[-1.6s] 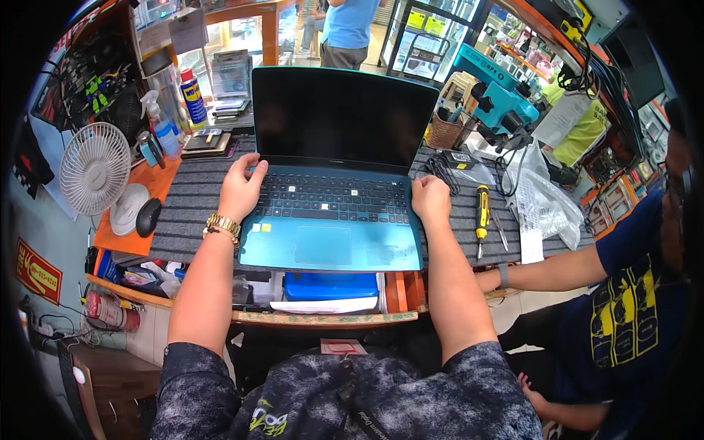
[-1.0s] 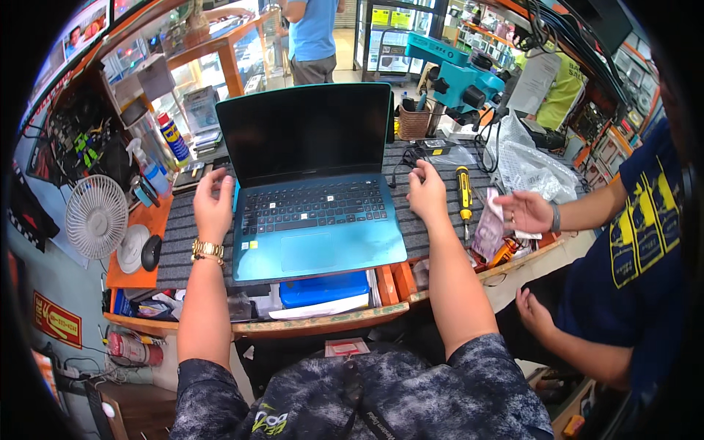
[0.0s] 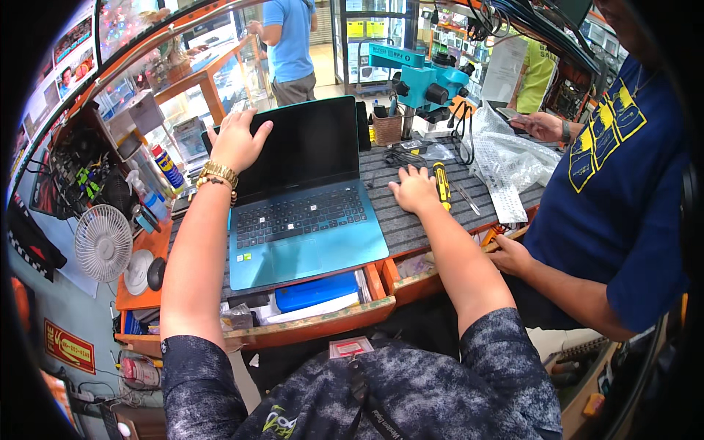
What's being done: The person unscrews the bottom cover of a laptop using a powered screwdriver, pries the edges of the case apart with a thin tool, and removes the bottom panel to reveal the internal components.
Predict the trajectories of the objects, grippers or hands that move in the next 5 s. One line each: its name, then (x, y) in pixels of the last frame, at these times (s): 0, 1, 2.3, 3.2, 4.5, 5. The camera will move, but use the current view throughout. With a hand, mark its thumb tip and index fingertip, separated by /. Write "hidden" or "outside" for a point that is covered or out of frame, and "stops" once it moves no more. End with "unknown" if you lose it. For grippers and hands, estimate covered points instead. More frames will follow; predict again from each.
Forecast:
teal laptop: (297, 201) (296, 212) (297, 199) (286, 171) (309, 225) (306, 232)
left hand: (269, 126)/(254, 112) (254, 153)/(248, 141) (242, 217)/(227, 206) (217, 175)/(217, 172) (249, 213)/(234, 222) (337, 212)/(329, 206)
right hand: (394, 185)/(404, 171) (371, 263)/(389, 213) (367, 182)/(376, 163) (358, 157)/(354, 157) (353, 184)/(374, 185) (440, 176)/(463, 197)

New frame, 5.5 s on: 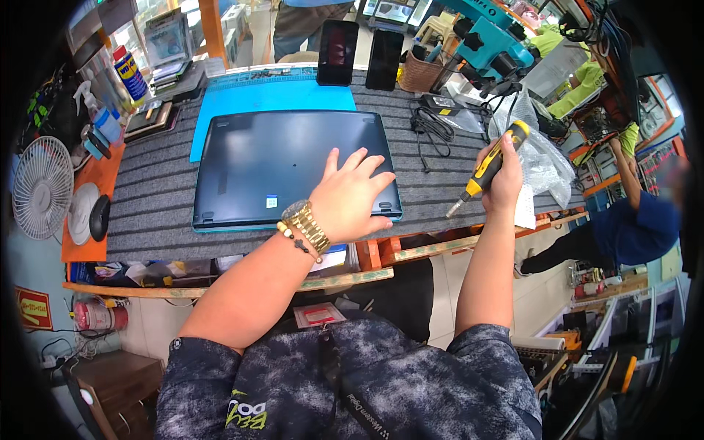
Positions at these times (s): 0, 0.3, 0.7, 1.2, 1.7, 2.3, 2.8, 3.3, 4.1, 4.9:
yellow and black powered screwdriver: (489, 166) (487, 159) (414, 147) (193, 157) (167, 168) (156, 171) (162, 167) (167, 165) (289, 106) (321, 143)
left hand: (385, 218)/(388, 178) (272, 141)/(261, 123) (229, 120)/(232, 111) (232, 124)/(233, 114) (233, 123)/(234, 113) (226, 123)/(223, 126) (225, 128)/(229, 125) (230, 124)/(234, 120) (247, 175)/(255, 173) (259, 148)/(257, 149)
right hand: (506, 139)/(493, 145) (503, 131)/(497, 132) (460, 117)/(446, 116) (207, 136)/(218, 127) (162, 172)/(170, 154) (140, 190)/(148, 171) (147, 188)/(154, 172) (151, 187)/(157, 165) (365, 49)/(343, 64) (352, 114)/(360, 113)

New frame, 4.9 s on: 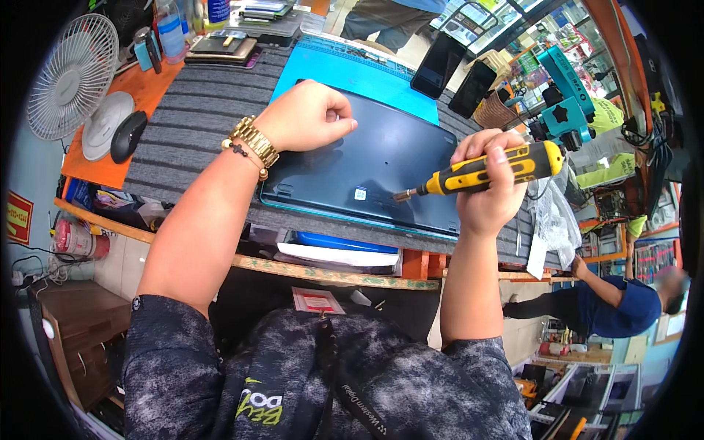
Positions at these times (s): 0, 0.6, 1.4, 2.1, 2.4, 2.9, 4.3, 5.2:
yellow and black powered screwdriver: (486, 172) (464, 177) (463, 177) (485, 175) (508, 171) (495, 163) (450, 121) (452, 121)
left hand: (353, 128)/(346, 128) (354, 118)/(341, 121) (369, 142)/(358, 139) (373, 178)/(371, 168) (390, 196)/(389, 188) (391, 182)/(384, 182) (367, 131)/(355, 136) (372, 142)/(361, 144)
right hand: (495, 150)/(494, 149) (443, 161)/(454, 157) (425, 167)/(446, 158) (475, 158)/(484, 145) (536, 151)/(525, 141) (505, 135)/(504, 135) (431, 99)/(440, 100) (432, 98)/(444, 101)

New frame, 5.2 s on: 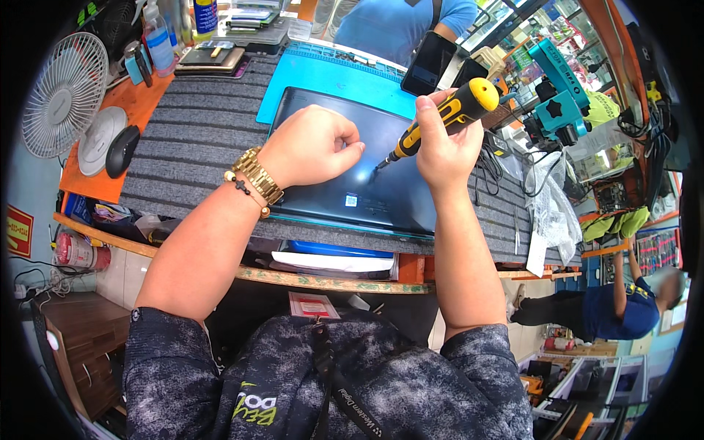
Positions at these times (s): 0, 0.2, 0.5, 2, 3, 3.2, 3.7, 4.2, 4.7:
yellow and black powered screwdriver: (440, 123) (442, 122) (482, 134) (515, 159) (330, 63) (318, 58) (301, 48) (301, 44) (309, 49)
left hand: (361, 148)/(350, 150) (359, 152)/(350, 151) (372, 173)/(366, 163) (359, 140)/(353, 139) (283, 102)/(278, 98) stops
right hand: (418, 100)/(431, 102) (422, 100)/(435, 101) (508, 104)/(494, 106) (517, 137)/(521, 145) (307, 41)/(323, 45) (289, 44)/(309, 43) (266, 43)/(289, 38) (268, 46)/(287, 35) (278, 40)/(299, 37)

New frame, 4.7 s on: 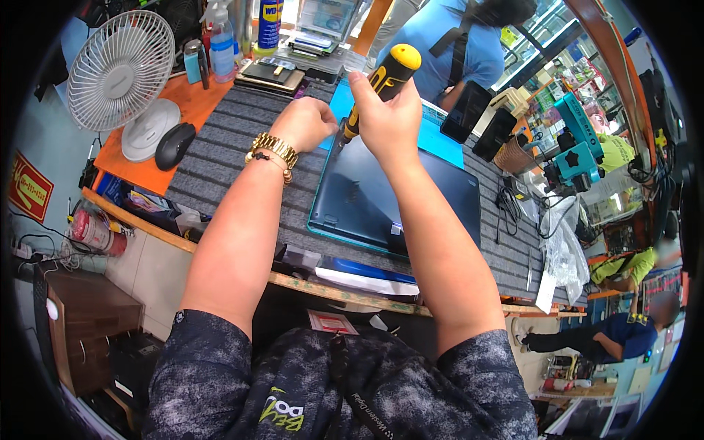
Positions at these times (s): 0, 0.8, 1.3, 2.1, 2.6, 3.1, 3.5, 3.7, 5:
yellow and black powered screwdriver: (377, 90) (440, 96) (452, 106) (398, 78) (380, 67) (380, 66) (380, 65) (379, 65) (435, 80)
left hand: (334, 129)/(330, 125) (347, 145)/(350, 138) (365, 127)/(367, 135) (331, 124)/(337, 122) (330, 126)/(336, 124) (330, 125)/(336, 123) (329, 124)/(336, 121) (328, 124)/(335, 121) (368, 107)/(366, 102)
right hand: (353, 77)/(369, 77) (450, 64)/(448, 71) (474, 76)/(464, 78) (394, 55)/(404, 63) (367, 47)/(381, 46) (365, 48)/(382, 48) (363, 48)/(380, 48) (363, 47)/(380, 47) (443, 52)/(444, 63)

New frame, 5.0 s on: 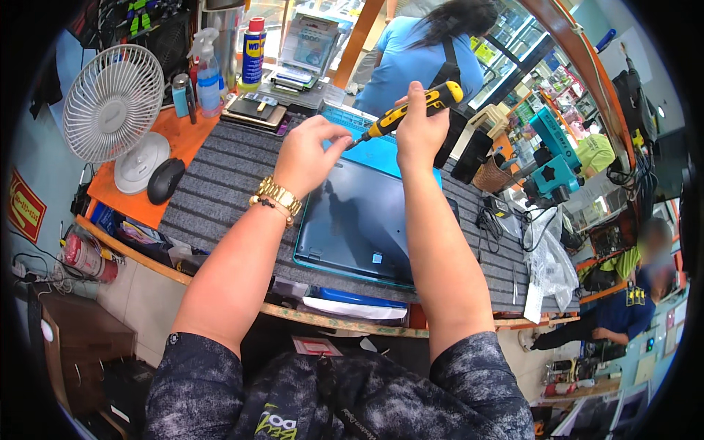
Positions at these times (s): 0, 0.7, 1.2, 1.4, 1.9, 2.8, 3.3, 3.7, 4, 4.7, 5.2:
yellow and black powered screwdriver: (409, 111) (412, 121) (390, 106) (394, 106) (396, 110) (459, 134) (459, 145) (464, 152) (476, 153) (467, 151) (473, 154)
left hand: (347, 142)/(345, 137) (341, 171)/(338, 162) (329, 168)/(328, 158) (331, 169)/(330, 158) (347, 173)/(341, 158) (374, 178)/(366, 163) (390, 158)/(388, 155) (402, 167)/(404, 172) (381, 187)/(379, 179) stops
right hand: (416, 84)/(417, 94) (406, 100)/(415, 107) (379, 99)/(397, 97) (384, 101)/(403, 103) (384, 108)/(404, 106) (478, 111)/(471, 117) (478, 123)/(468, 126) (479, 129)/(472, 130) (474, 133)/(476, 140) (463, 133)/(469, 138) (467, 137)/(473, 143)

